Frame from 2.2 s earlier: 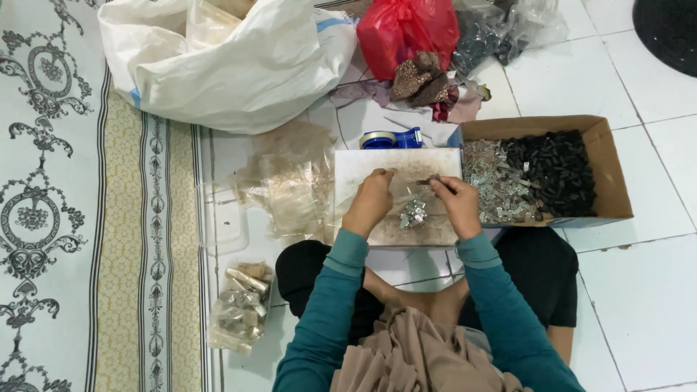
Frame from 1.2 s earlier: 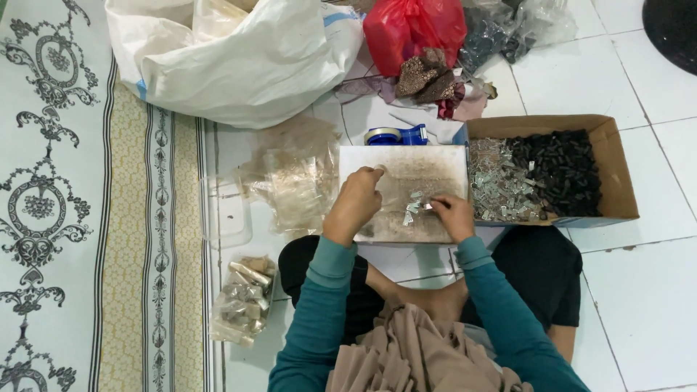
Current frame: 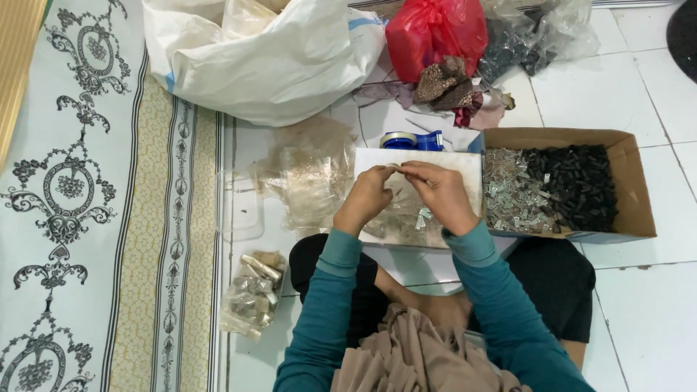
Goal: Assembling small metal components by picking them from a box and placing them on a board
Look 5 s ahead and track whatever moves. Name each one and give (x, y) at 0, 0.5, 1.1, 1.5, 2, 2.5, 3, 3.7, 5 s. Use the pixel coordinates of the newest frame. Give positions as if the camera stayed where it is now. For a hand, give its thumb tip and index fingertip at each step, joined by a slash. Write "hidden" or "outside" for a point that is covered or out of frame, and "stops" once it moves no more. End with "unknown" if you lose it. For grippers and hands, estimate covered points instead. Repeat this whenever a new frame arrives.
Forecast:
small clear plastic bag: (394, 203) (380, 216) (408, 205) (401, 204) (379, 208) (399, 213) (403, 204) (392, 203) (383, 191)
left hand: (388, 192)/(396, 168) (375, 218)/(386, 188) (406, 195)/(415, 175) (397, 197)/(405, 173) (373, 213)/(381, 180) (391, 210)/(399, 189) (397, 197)/(404, 176) (381, 196)/(387, 172) (372, 187)/(378, 164)
right hand: (407, 176)/(399, 169) (430, 216)/(430, 199) (449, 198)/(451, 190) (420, 184)/(417, 174) (434, 212)/(433, 205) (433, 213)/(435, 207) (430, 204)/(435, 201) (423, 194)/(423, 183) (387, 189)/(398, 159)

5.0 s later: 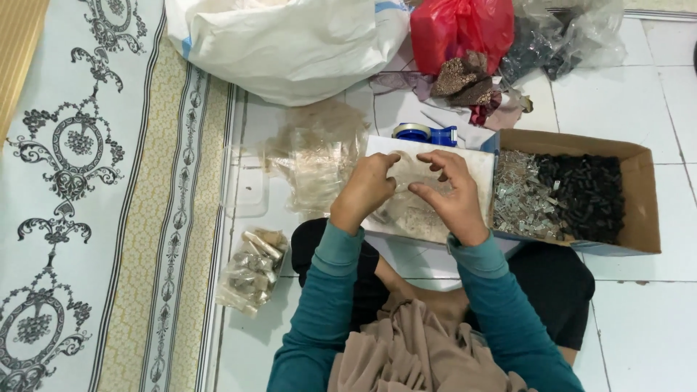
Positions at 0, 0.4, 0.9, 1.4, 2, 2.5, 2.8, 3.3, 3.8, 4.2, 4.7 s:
small clear plastic bag: (400, 186) (402, 173) (446, 130) (457, 167) (463, 168) (460, 166) (438, 133) (424, 208) (424, 210) (425, 204) (422, 202)
bunch of small silver metal clips: hidden (393, 200) (406, 175) (429, 226) (440, 222) (439, 217) (430, 156) (423, 176) (425, 187) stops
left hand: (390, 181)/(397, 158) (387, 152)/(381, 131) (398, 190)/(389, 170) (433, 228)/(427, 222) (448, 230)/(446, 227) (444, 220)/(445, 221) (417, 204)/(407, 202) (405, 233)/(424, 218) (410, 230)/(406, 210) (429, 242)/(421, 212) (422, 242)/(421, 216)
right hand: (407, 183)/(421, 154) (406, 171)/(412, 172) (462, 138)/(464, 127) (475, 134)/(481, 130) (477, 138)/(478, 134) (472, 140)/(473, 134) (453, 140)/(455, 131) (436, 244)/(429, 237) (433, 224)/(439, 220) (436, 219)/(448, 201) (420, 243)/(424, 216)

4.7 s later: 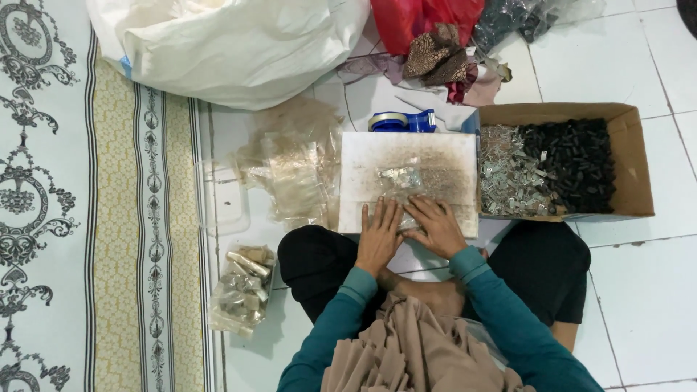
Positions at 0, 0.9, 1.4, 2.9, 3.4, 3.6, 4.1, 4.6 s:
left hand: (406, 231)/(400, 205) (382, 211)/(386, 196) (392, 217)/(390, 206) (394, 202)/(384, 203) (391, 200)/(380, 197) stops
right hand: (403, 234)/(404, 205) (414, 201)/(414, 196) (413, 208)/(415, 199) (416, 197)/(421, 194) (430, 122)/(426, 118) (425, 127)/(423, 123) (438, 121)/(438, 123) (435, 125)/(437, 127)

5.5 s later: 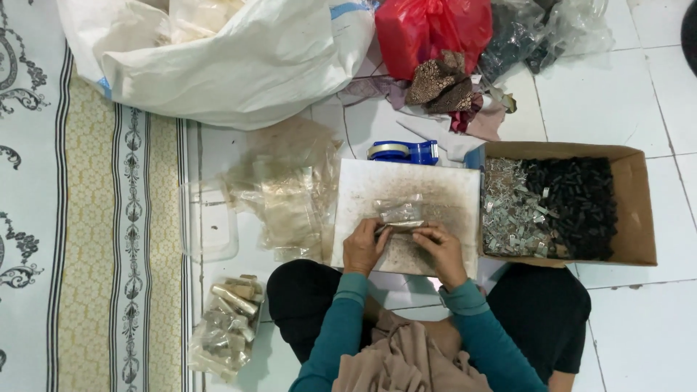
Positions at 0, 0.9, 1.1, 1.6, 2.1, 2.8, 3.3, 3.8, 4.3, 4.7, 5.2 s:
small clear plastic bag: (400, 215) (397, 214) (400, 213) (350, 230) (215, 299) hidden hidden hidden hidden hidden hidden
brown leopard-print cloth: (440, 84) (440, 84) (440, 84) (440, 84) (440, 84) (440, 84) (440, 84) (440, 84) (438, 106) (397, 250) (407, 275)
left hand: (392, 229)/(381, 225) (391, 231)/(379, 228) (391, 232)/(380, 228) (319, 235)/(338, 229) (227, 292)/(198, 281) (272, 278)/(244, 267) (312, 291)/(309, 265) (403, 280)/(408, 271) (344, 254)/(353, 253) (366, 302)/(388, 294) (418, 294)/(406, 264)
right hand: (414, 233)/(415, 228) (397, 224)/(415, 201) (398, 219)/(424, 200) (358, 235)/(357, 227) (241, 303)/(230, 311) (298, 312)/(286, 298) (391, 329)/(378, 317) (426, 160)/(423, 145) (408, 130)/(415, 117) (400, 301)/(401, 268) (430, 318)/(423, 278)

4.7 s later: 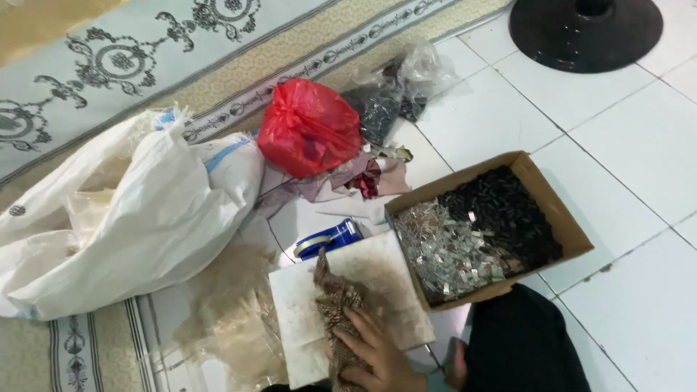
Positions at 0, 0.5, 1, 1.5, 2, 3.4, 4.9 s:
brown leopard-print cloth: (340, 310) (361, 329) (379, 314) (335, 143) (349, 155) stops
left hand: (339, 375)/(361, 354) (379, 345)/(362, 317) (389, 308)/(369, 285) (329, 134)/(298, 125) (441, 297)/(428, 262) (433, 279)/(434, 267) (434, 277)/(428, 265)
right hand: (349, 364)/(341, 328) (383, 368)/(370, 328) (419, 337)/(399, 333) (455, 291)/(447, 272) (483, 278)/(479, 276) (446, 276)/(440, 263) (448, 268)/(447, 255)

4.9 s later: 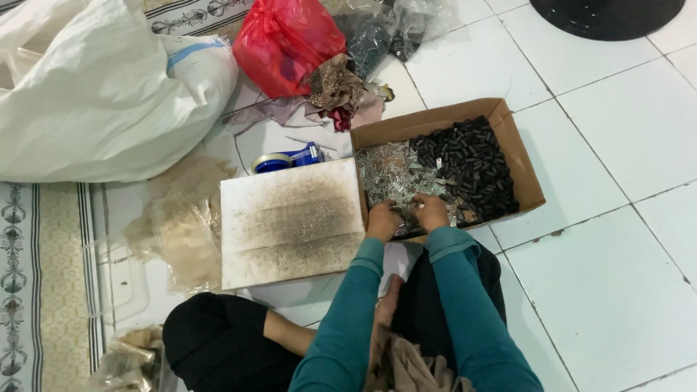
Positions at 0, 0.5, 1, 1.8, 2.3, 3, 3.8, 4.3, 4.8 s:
handful of flat silver metal clips: hidden hidden (393, 203) (395, 188) stops
left hand: (395, 216)/(393, 205) (396, 223)/(392, 214) (397, 189)/(404, 195) (392, 186)/(397, 186) (391, 181)/(397, 185) (393, 183)/(395, 185) (379, 180)/(392, 173) stops
right hand: (411, 210)/(414, 200) (409, 215)/(407, 213) (404, 204)/(402, 199) (405, 199)/(403, 193) (406, 196)/(407, 192) (405, 190)/(403, 181) (409, 221)/(408, 213) (418, 195)/(418, 190) (414, 198)/(419, 185)

